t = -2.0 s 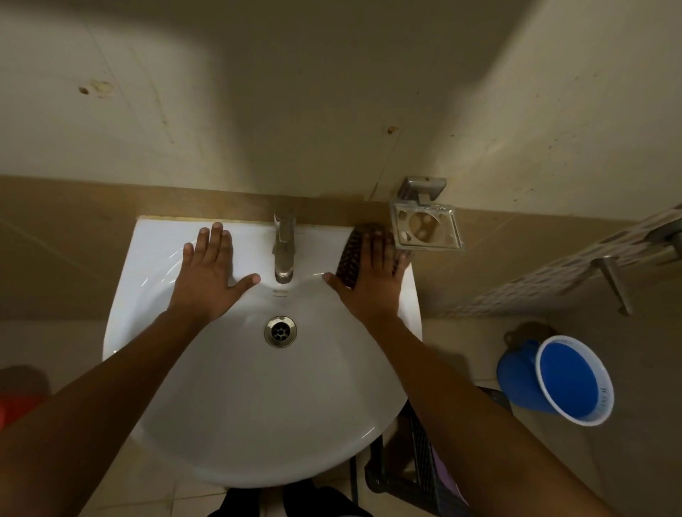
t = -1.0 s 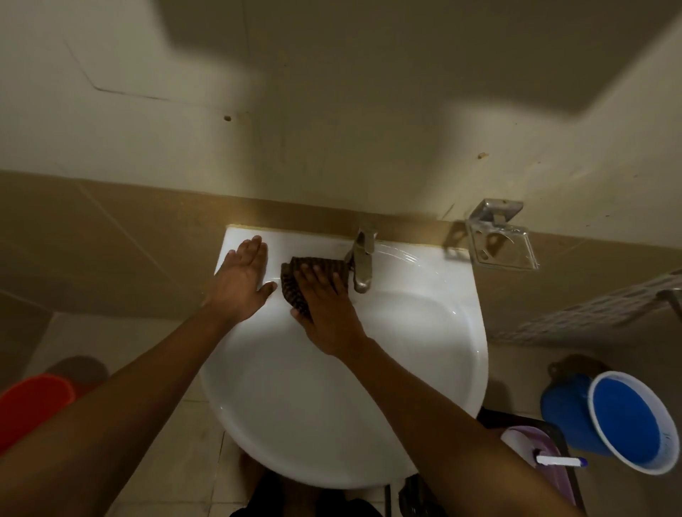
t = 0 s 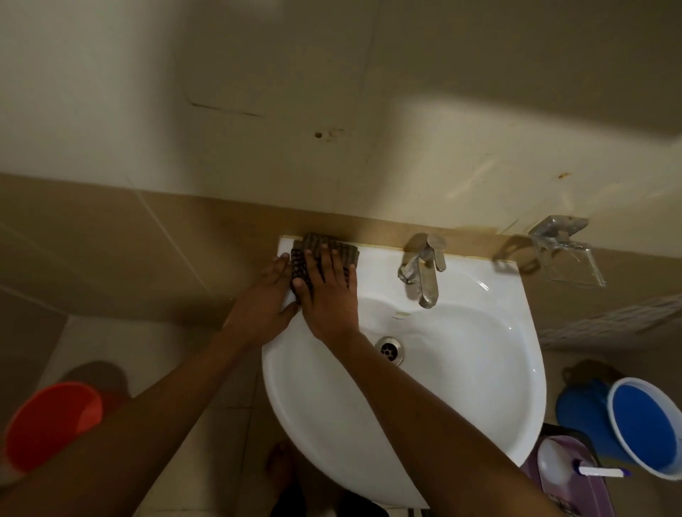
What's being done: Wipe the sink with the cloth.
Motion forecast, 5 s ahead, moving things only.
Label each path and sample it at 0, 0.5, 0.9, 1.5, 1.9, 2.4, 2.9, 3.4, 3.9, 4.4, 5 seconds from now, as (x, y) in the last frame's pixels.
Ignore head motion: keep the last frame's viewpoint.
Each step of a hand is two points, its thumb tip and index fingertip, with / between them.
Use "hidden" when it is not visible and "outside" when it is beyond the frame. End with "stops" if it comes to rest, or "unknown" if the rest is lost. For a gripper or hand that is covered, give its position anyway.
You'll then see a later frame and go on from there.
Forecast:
brown checkered cloth: (323, 261) (313, 260) (276, 315) (323, 444) (372, 488) (340, 459) (472, 482) (523, 379) (496, 302) (507, 371) (375, 427)
left hand: (301, 300)/(292, 257) (278, 300)/(284, 276) (241, 324)/(252, 325) (298, 409)/(283, 387) (304, 426)/(298, 399) (301, 430)/(297, 405) (375, 465)/(360, 451) (459, 473)/(441, 493) (467, 476)/(441, 489) (413, 430)/(394, 411) (284, 362)/(291, 322)
right hand: (300, 277)/(311, 250) (288, 271)/(301, 243) (253, 349)/(260, 304) (326, 482)/(323, 428) (378, 499)/(373, 449) (337, 496)/(350, 443) (473, 508)/(469, 456) (515, 391)/(523, 353) (488, 329)/(497, 287) (495, 392)/(491, 359) (356, 431)/(363, 403)

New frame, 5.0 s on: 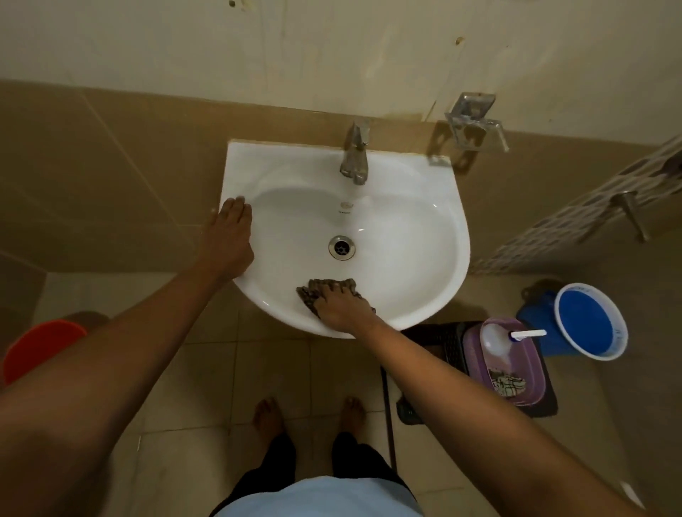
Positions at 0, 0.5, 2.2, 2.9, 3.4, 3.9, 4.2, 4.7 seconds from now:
brown checkered cloth: (325, 294) (269, 249) (405, 225) (335, 224) (286, 223) (353, 253) (294, 274) (308, 253)
left hand: (238, 241)/(242, 209) (239, 238)/(241, 198) (254, 225)/(245, 193) (250, 225)/(245, 192) (246, 221)/(244, 190) (247, 223)/(244, 191) (248, 223)/(243, 194) (271, 198)/(278, 216)
right hand: (306, 293)/(316, 281) (252, 258)/(265, 240) (421, 223)/(414, 212) unknown

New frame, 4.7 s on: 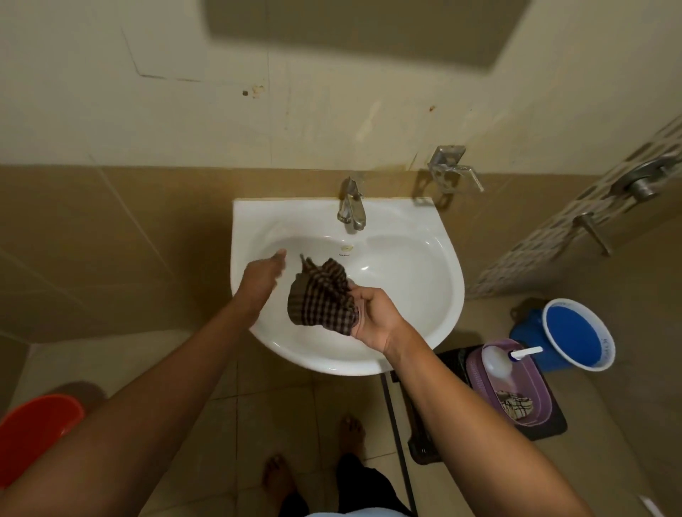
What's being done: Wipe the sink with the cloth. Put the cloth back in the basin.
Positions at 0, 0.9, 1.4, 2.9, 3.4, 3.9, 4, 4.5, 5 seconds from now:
brown checkered cloth: (323, 296) (398, 310) (475, 323) (585, 373) (558, 399) (529, 399) (526, 399) (521, 393) (515, 389)
left hand: (284, 250)/(289, 265) (390, 310)/(392, 295) (466, 334)/(468, 304) (581, 367)/(573, 360) (548, 403)/(543, 397) (520, 403)/(516, 398) (516, 403)/(513, 398) (507, 398)/(509, 393) (494, 388)/(489, 388)
right hand: (341, 297)/(325, 285) (408, 309)/(413, 301) (476, 323)/(489, 311) (601, 382)/(603, 384) (578, 407)/(571, 405) (546, 393)/(543, 398) (540, 392)/(538, 397) (515, 401)/(516, 396) (510, 393)/(508, 390)

